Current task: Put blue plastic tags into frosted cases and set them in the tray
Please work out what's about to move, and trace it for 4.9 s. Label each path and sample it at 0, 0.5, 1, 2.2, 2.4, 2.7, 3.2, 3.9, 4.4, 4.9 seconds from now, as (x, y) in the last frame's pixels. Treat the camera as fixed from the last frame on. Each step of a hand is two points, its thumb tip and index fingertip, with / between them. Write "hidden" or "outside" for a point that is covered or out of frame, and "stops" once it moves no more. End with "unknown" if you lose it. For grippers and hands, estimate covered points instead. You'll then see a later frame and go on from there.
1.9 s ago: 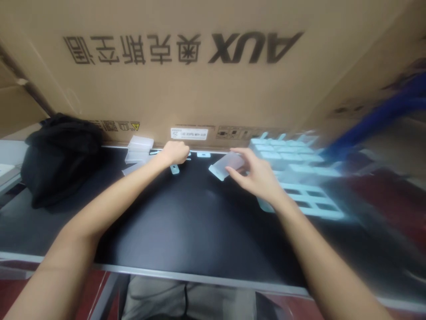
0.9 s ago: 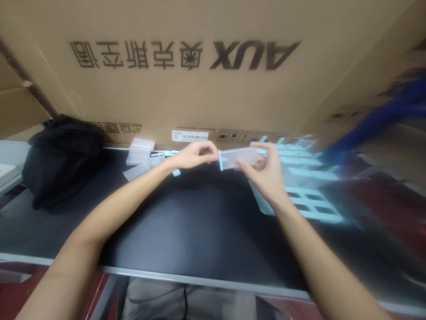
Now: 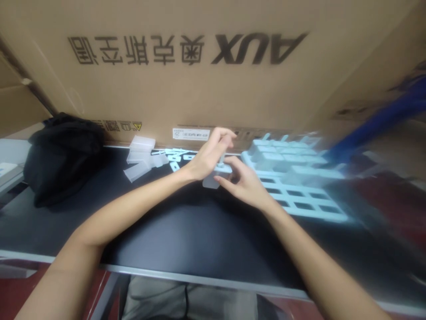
frosted plastic case: (213, 180) (229, 174) (273, 169) (274, 174) (273, 174) stops
blue slotted tag: (222, 168) (244, 170) (284, 161) (280, 166) stops
thin blue plastic stick: (223, 162) (249, 165) (290, 156) hidden hidden hidden hidden hidden hidden hidden
frosted plastic case: (158, 160) (158, 160) (158, 160) (161, 160) (161, 160) (161, 156) (212, 176) (226, 168) (224, 181) (208, 192)
blue slotted tag: (174, 165) (174, 165) (174, 165) (174, 165) (174, 165) (174, 165) (174, 165) (174, 165) (205, 202) (203, 200)
blue slotted tag: hidden hidden hidden hidden hidden hidden hidden (176, 162) (180, 171) (180, 171)
left hand: (232, 137)/(234, 141) (229, 178)/(230, 168) (272, 172)/(271, 163) (197, 164)/(195, 161) (165, 165)/(163, 156) (164, 162)/(161, 151) (198, 182)/(202, 164) (180, 167)/(181, 169) (199, 206)/(200, 198) (200, 208)/(199, 191)
right hand: (214, 177)/(217, 166) (237, 173)/(240, 168) (284, 168)/(295, 165) (293, 161)/(290, 158) (267, 158)/(264, 154) (223, 172)/(221, 173) (216, 173)/(221, 166) (231, 165)/(237, 158) (229, 178)/(231, 171) (213, 192)/(210, 190)

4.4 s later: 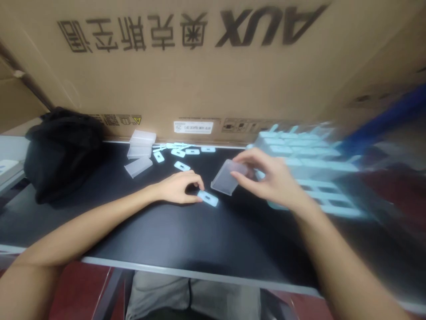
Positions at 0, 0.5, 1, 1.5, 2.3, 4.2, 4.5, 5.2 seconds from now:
frosted plastic case: (228, 176) (210, 187) (208, 188) (217, 178) (235, 155) (342, 186) (338, 186) (340, 182)
blue slotted tag: (208, 198) (207, 197) (205, 196) (209, 187) (215, 159) (365, 175) (358, 178) (357, 177)
thin blue plastic stick: hidden hidden hidden (186, 146) (209, 159) (388, 169) (377, 173) (372, 171)
left hand: (201, 202)/(202, 193) (202, 203)/(201, 186) (200, 203)/(201, 188) (180, 148)/(179, 148) (207, 162)/(205, 162) outside/(211, 295) unknown
right hand: (233, 172)/(235, 165) (216, 187)/(213, 185) (216, 188)/(214, 188) (225, 177)/(220, 168) (242, 156)/(246, 141) (327, 178)/(352, 168) (318, 180)/(341, 169) unknown

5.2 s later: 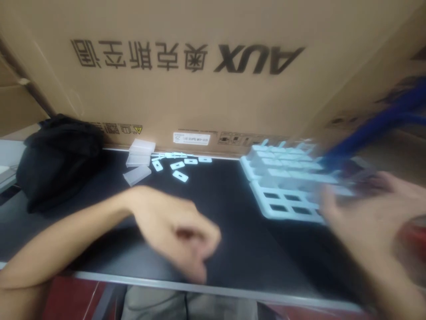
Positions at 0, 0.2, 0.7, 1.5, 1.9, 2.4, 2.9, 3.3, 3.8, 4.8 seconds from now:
frosted plastic case: (142, 146) (143, 146) (145, 148) (211, 161) (230, 169) (215, 177) (215, 179) (243, 165) (245, 165) (251, 163)
blue slotted tag: (190, 162) (190, 162) (190, 162) (210, 183) (211, 184) (211, 186) (212, 187) (230, 173) (229, 171) (230, 163)
thin blue plastic stick: hidden hidden hidden hidden hidden hidden hidden hidden (184, 160) (223, 160)
left hand: (181, 266)/(185, 254) (160, 157)/(159, 155) (141, 150)/(143, 143) (198, 165)/(198, 160) (210, 192)/(210, 174) (209, 191)/(208, 175) (209, 191)/(208, 176) (192, 158)/(194, 159) (189, 155)/(188, 157) (221, 160)/(221, 162)

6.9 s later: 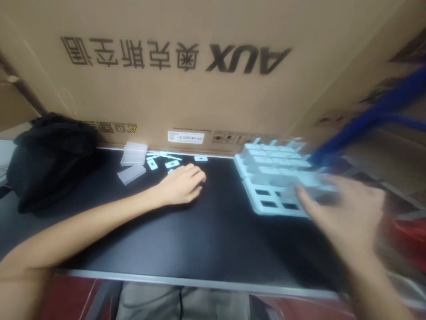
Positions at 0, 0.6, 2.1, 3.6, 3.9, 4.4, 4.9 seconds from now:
blue slotted tag: (313, 184) (307, 184) (299, 184) stops
frosted plastic case: (132, 173) (132, 173) (141, 179) (204, 188) (200, 192) (204, 190) (218, 178)
blue slotted tag: (171, 172) (182, 179) (180, 178) (197, 201) (196, 202) (197, 197) (206, 186)
left hand: (200, 187)/(201, 183) (180, 187)/(180, 186) (145, 191)/(145, 180) (192, 207)/(195, 182) (193, 207)/(194, 185) (176, 170)/(179, 168) (169, 155)/(170, 157)
right hand: (297, 184)/(311, 179) (293, 183)/(308, 178) (193, 183)/(193, 182) (203, 189)/(199, 179) (200, 195)/(189, 179) (204, 191)/(195, 178) (216, 179)/(215, 166)

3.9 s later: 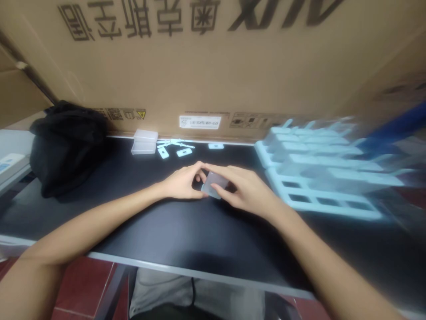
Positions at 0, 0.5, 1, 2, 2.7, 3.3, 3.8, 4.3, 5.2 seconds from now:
frosted plastic case: (216, 182) (220, 179) (238, 167) (261, 151) (236, 167) (253, 167) (305, 176) (308, 181) (304, 179)
blue slotted tag: (210, 192) (212, 188) (223, 175) (236, 150) (221, 158) (257, 159) (316, 166) (316, 171) (316, 170)
thin blue plastic stick: hidden hidden (187, 143) (219, 147) (214, 151) (259, 151) (321, 160) (323, 164) hidden
left hand: (207, 197)/(209, 174) (188, 157)/(192, 155) (180, 142)/(181, 144) (207, 143)/(213, 146) (228, 171)/(222, 145) (250, 172)/(242, 160) (305, 173)/(307, 165) (300, 178)/(307, 171) (143, 139)/(142, 129)
right hand: (216, 185)/(204, 167) (220, 181)/(210, 167) (235, 167)/(234, 152) (258, 149)/(276, 140) (232, 167)/(246, 163) (263, 166)/(258, 157) (329, 170)/(326, 168) (332, 180)/(321, 176) (229, 169)/(227, 168)

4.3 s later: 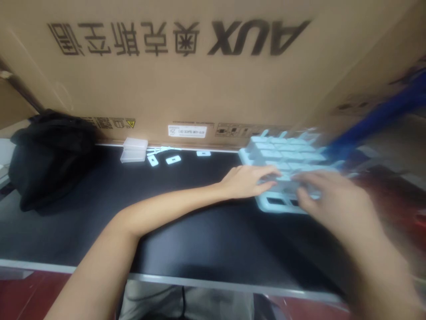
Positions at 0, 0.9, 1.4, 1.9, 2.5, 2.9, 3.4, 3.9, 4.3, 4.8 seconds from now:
frosted plastic case: (135, 144) (135, 144) (137, 145) (155, 142) (197, 171) (198, 175) (197, 176) stops
blue slotted tag: (173, 159) (173, 159) (172, 160) (183, 164) (215, 155) (201, 165) (197, 165) stops
left hand: (275, 184)/(281, 177) (133, 148)/(132, 138) (134, 148)/(132, 142) (149, 144)/(148, 143) (196, 174)/(197, 163) (197, 177)/(192, 161) (196, 176)/(191, 166) stops
right hand: (300, 185)/(292, 181) (214, 176)/(213, 175) (183, 164)/(178, 160) (186, 167)/(189, 167) (220, 158)/(216, 156) (206, 162)/(207, 162) (201, 164)/(203, 166) (202, 163)/(202, 166) (202, 166)/(201, 166) (202, 170)/(201, 169)

